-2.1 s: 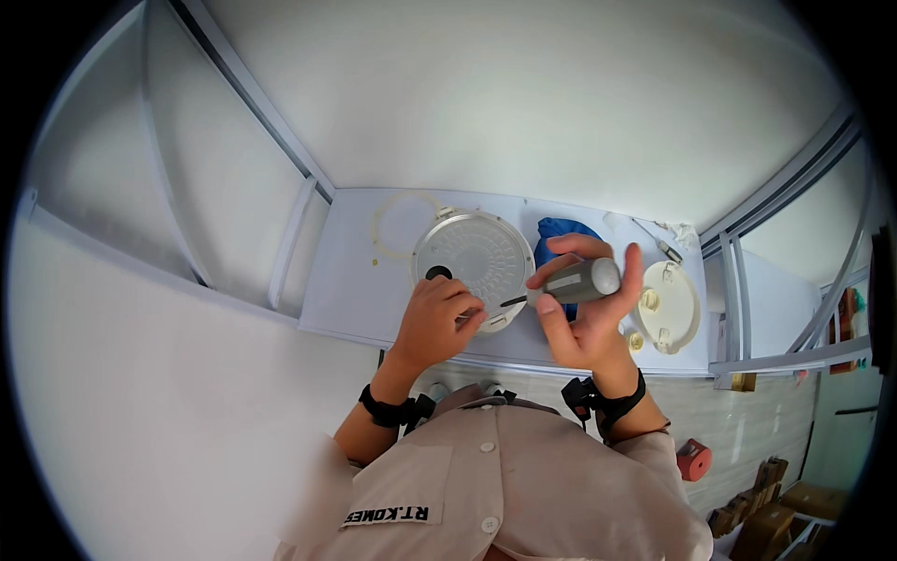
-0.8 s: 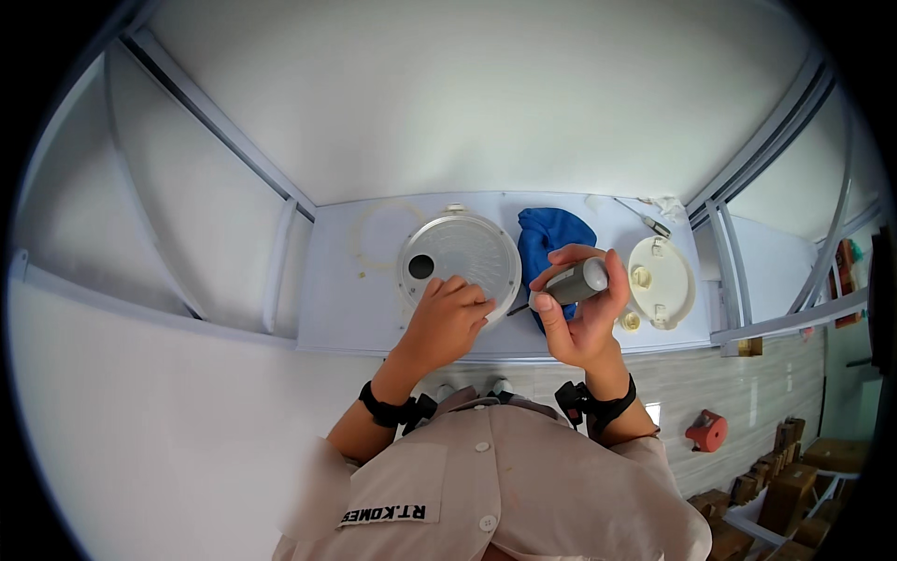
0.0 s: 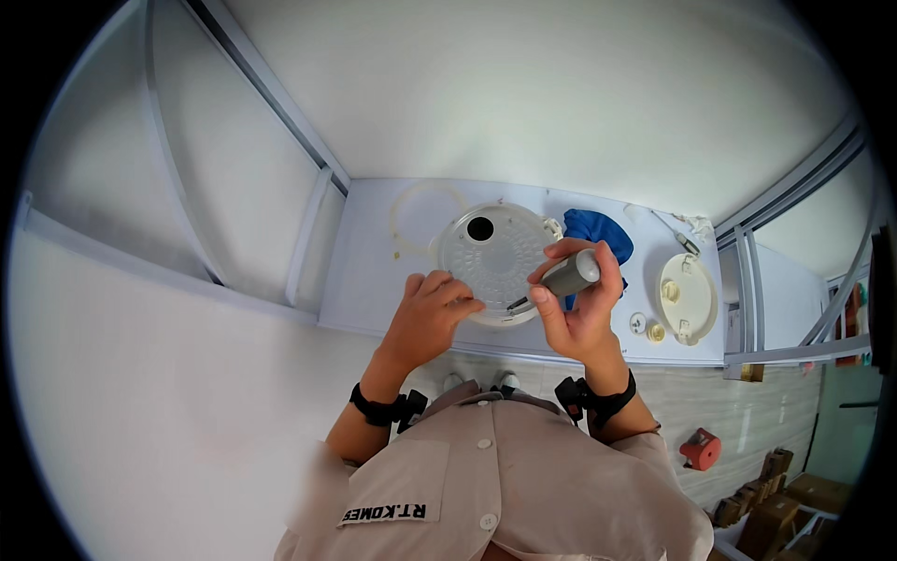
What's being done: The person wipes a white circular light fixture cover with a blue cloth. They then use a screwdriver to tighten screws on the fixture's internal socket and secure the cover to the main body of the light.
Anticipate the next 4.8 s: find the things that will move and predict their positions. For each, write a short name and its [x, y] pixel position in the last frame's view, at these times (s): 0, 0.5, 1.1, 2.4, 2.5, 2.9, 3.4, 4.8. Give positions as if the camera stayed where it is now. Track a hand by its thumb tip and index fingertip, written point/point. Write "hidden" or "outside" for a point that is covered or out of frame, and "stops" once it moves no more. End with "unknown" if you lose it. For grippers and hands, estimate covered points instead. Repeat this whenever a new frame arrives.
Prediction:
gray-handled screwdriver: [556, 282] [570, 290] [555, 299] [549, 292] [549, 291] [550, 291] [550, 291] [532, 299]
left hand: [459, 314]/[476, 311] [511, 324]/[509, 313] stops
right hand: [532, 292]/[593, 238] [543, 299]/[613, 245] [511, 315]/[574, 258] [532, 300]/[554, 256] [537, 302]/[558, 260] [552, 299]/[566, 262] [540, 303]/[562, 257] [530, 303]/[527, 265]

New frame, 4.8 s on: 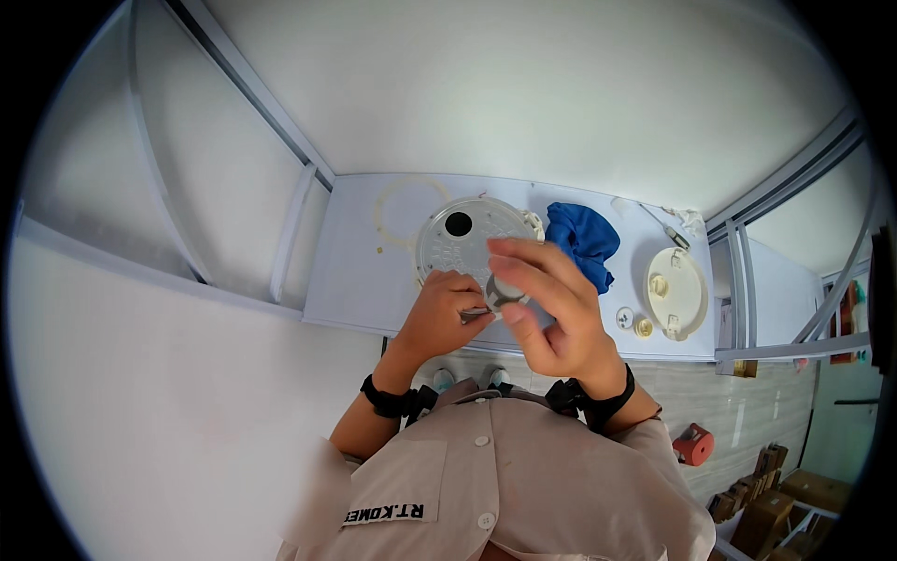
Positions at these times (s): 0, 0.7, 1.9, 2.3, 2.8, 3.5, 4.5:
gray-handled screwdriver: [500, 293] [527, 280] [511, 274] [521, 271] [530, 270] [523, 284] [538, 262]
right hand: [501, 297]/[494, 259] [522, 289]/[527, 245] [515, 283]/[526, 233] [522, 275]/[531, 230] [534, 279]/[541, 224] [512, 303]/[520, 246] [525, 284]/[549, 207]

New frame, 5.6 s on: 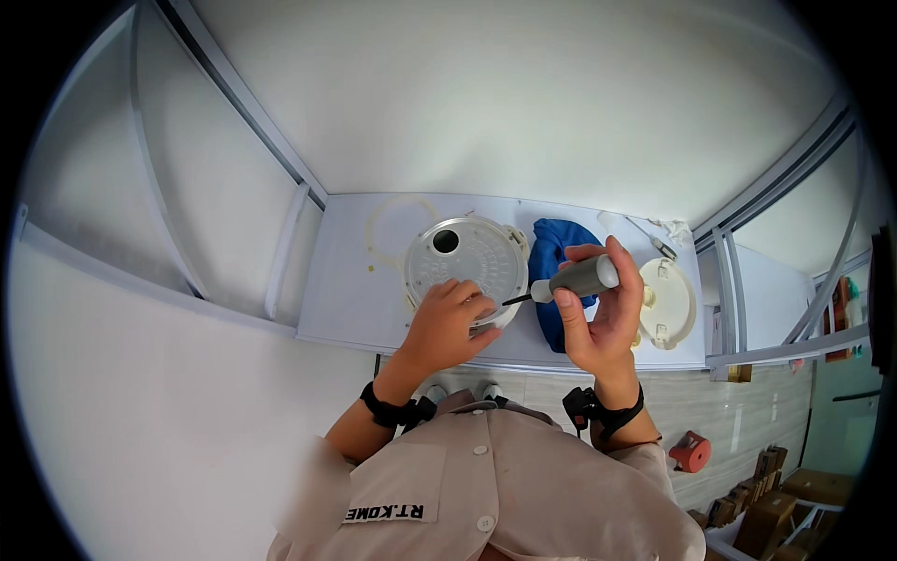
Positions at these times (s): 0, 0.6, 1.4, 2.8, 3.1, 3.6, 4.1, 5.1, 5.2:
gray-handled screwdriver: [566, 283] [565, 290] [521, 294] [498, 300] [486, 313] [494, 303] [478, 321] [492, 316] [497, 307]
left hand: [492, 332]/[490, 312] [489, 325]/[499, 311] [451, 328]/[460, 315] [484, 331]/[476, 325] [483, 330]/[474, 326] [482, 331]/[475, 326] [478, 333]/[473, 328] stops
right hand: [553, 294]/[602, 235] [550, 301]/[594, 244] [509, 309]/[534, 253] [479, 320]/[489, 274] [474, 335]/[468, 301] [490, 320]/[494, 280] [467, 346]/[469, 307] [497, 319]/[485, 283] [491, 325]/[489, 281]

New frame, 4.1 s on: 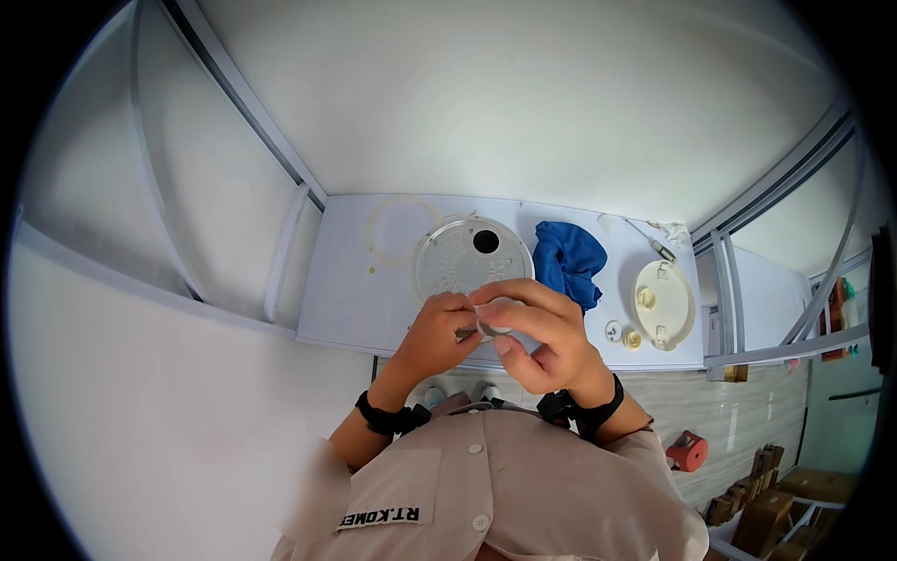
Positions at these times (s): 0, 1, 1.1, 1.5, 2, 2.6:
gray-handled screwdriver: [489, 324] [503, 319] [508, 311] [512, 301] [505, 310] [505, 308]
right hand: [478, 349]/[481, 310] [507, 323]/[498, 286] [501, 329]/[502, 285] [505, 321]/[516, 272] [498, 335]/[500, 296] [508, 319]/[496, 280]

